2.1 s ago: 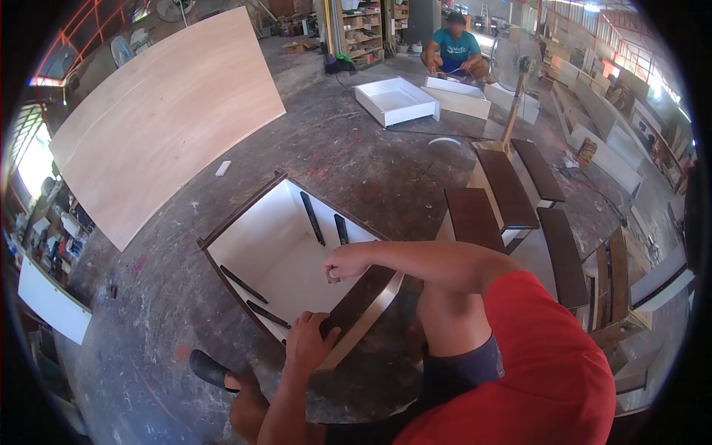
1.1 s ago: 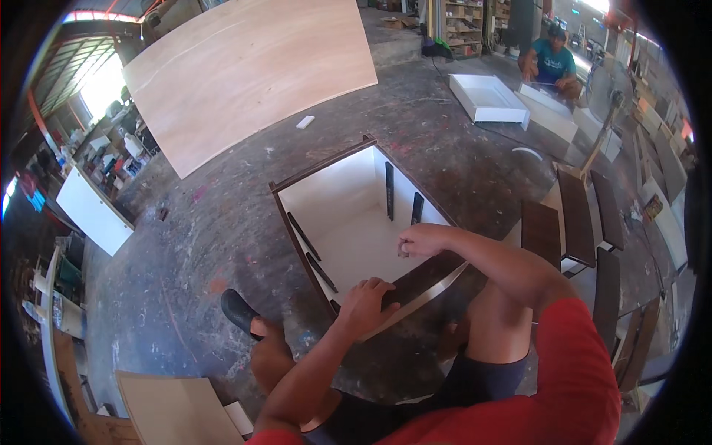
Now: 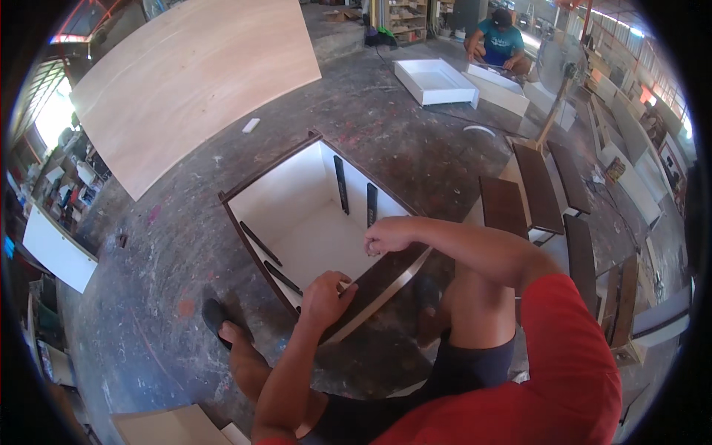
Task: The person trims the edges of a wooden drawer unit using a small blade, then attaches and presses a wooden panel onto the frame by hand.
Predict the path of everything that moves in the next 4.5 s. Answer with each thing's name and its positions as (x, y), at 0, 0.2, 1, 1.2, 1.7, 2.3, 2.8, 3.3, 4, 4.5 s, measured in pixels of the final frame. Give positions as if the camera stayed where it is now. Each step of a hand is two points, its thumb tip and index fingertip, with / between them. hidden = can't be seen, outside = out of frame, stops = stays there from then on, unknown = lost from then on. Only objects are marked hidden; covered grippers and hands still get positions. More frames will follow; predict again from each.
left hand: (355, 288)/(347, 282) (347, 282)/(336, 273) (304, 254)/(293, 245) (304, 256)/(291, 247) (309, 259)/(297, 249) (327, 277)/(311, 256) (352, 300)/(339, 273) (347, 297)/(336, 273) (337, 294)/(326, 275) (343, 294)/(333, 273)
right hand: (372, 247)/(368, 250) (375, 252)/(371, 254) (323, 310)/(317, 307) (336, 296)/(329, 291) (354, 285)/(348, 280) (389, 253)/(384, 252) (405, 236)/(401, 235) (410, 226)/(409, 227) stops

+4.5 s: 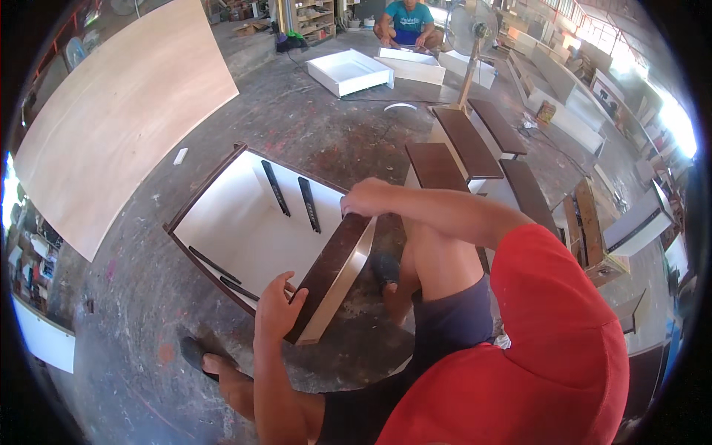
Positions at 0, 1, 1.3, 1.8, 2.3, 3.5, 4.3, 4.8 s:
small metal blade: hidden hidden hidden hidden (349, 208) (341, 216) (343, 213) (332, 231)
left hand: (305, 291)/(290, 274) (309, 293)/(295, 277) (307, 295)/(293, 277) (306, 296)/(294, 280) (309, 292)/(296, 278) (280, 267)/(291, 277) (300, 273)/(309, 258) (294, 273)/(304, 263)
right hand: (351, 210)/(351, 211) (353, 215)/(351, 216) (346, 221)/(343, 223) (354, 219)/(351, 218) (360, 208)/(355, 209) (350, 217)/(347, 218) (352, 211)/(351, 212) (340, 231)/(336, 233)

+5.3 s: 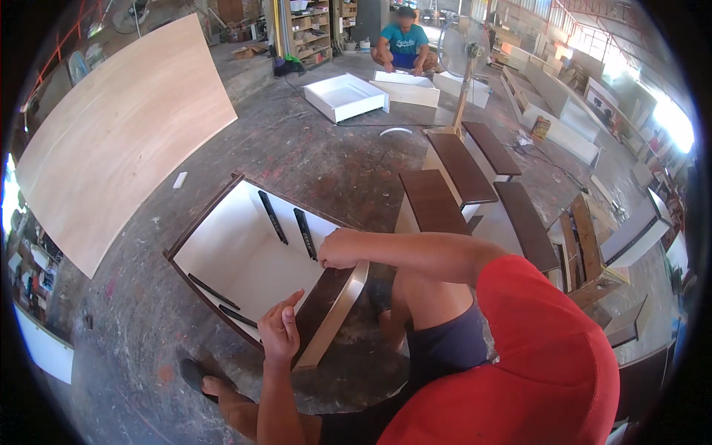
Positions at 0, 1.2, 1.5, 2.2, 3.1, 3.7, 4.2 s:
left hand: (288, 304)/(298, 295) (288, 306)/(299, 295) (289, 305)/(299, 296) (290, 307)/(300, 294) (293, 306)/(303, 295) (265, 337)/(276, 343) (262, 342)/(276, 343)

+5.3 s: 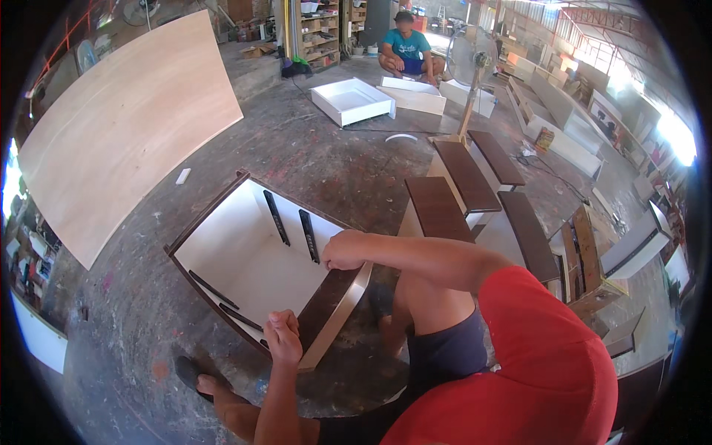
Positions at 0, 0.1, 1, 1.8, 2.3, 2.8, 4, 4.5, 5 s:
small metal blade: (327, 267) (327, 267) (322, 277) (279, 338) (276, 338) (278, 342) (271, 342) (278, 331) (280, 327)
left hand: (270, 311)/(288, 334) (270, 312)/(288, 334) (270, 313)/(288, 333) (238, 313)/(263, 328) (235, 313)/(258, 330) (232, 311)/(258, 328) (231, 313)/(246, 333) (257, 303)/(264, 320) (262, 303)/(266, 318)
right hand: (334, 266)/(332, 268) (333, 267)/(332, 268) (330, 277)/(326, 276) (285, 345)/(290, 346) (286, 347)/(286, 345) (286, 352)/(287, 350) (283, 348)/(283, 342) (290, 337)/(289, 332) (296, 334)/(297, 330)

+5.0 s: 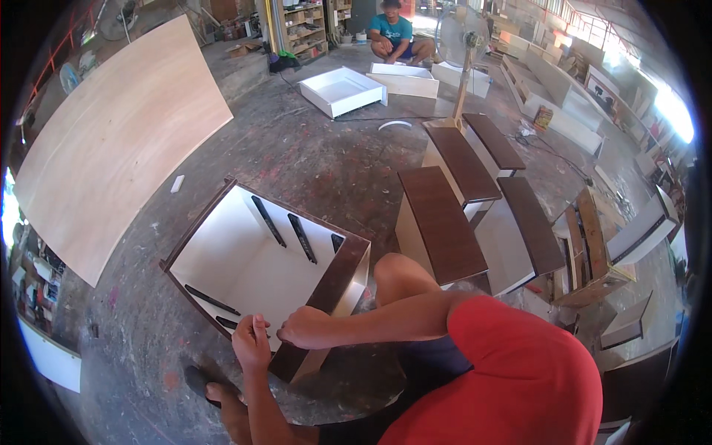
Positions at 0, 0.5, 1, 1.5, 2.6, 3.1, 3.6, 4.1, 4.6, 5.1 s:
left hand: (257, 314)/(263, 328) (255, 313)/(262, 327) (249, 313)/(260, 325) (259, 316)/(270, 329) (307, 336)/(290, 320) (297, 341)/(286, 332) (271, 329)/(266, 330) (241, 324)/(242, 323) (300, 333)/(292, 303) (314, 348)/(297, 322)
right hand: (295, 341)/(296, 336) (289, 347)/(288, 344) (279, 354)/(280, 350) (284, 360)/(285, 356) (324, 282)/(329, 284) (344, 246)/(345, 244) (306, 317)/(308, 315) (304, 313)/(304, 309) (332, 265)/(332, 264) (343, 242)/(345, 241)

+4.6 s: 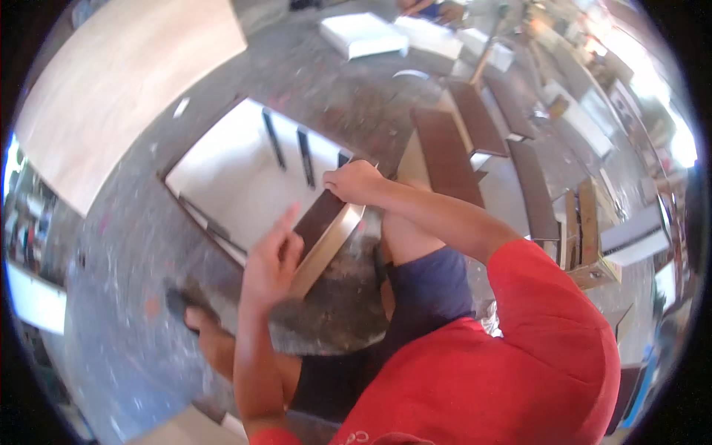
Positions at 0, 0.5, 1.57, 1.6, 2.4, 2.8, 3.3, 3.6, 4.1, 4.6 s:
left hand: (296, 241)/(293, 207) (305, 265)/(292, 235) (254, 249)/(247, 243) (251, 249)/(245, 244) (256, 238)/(252, 234) (282, 257)/(273, 241) (292, 258)/(271, 240) (288, 260)/(262, 246) (298, 251)/(274, 233) (282, 236)/(273, 227)
right hand: (335, 183)/(336, 183) (349, 163)/(351, 164) (275, 266)/(277, 263) (278, 263)/(280, 260) (274, 277)/(271, 272) (349, 173)/(352, 173) (337, 176)/(335, 177) (344, 171)/(342, 173) (338, 180)/(338, 180) (301, 227)/(301, 226)

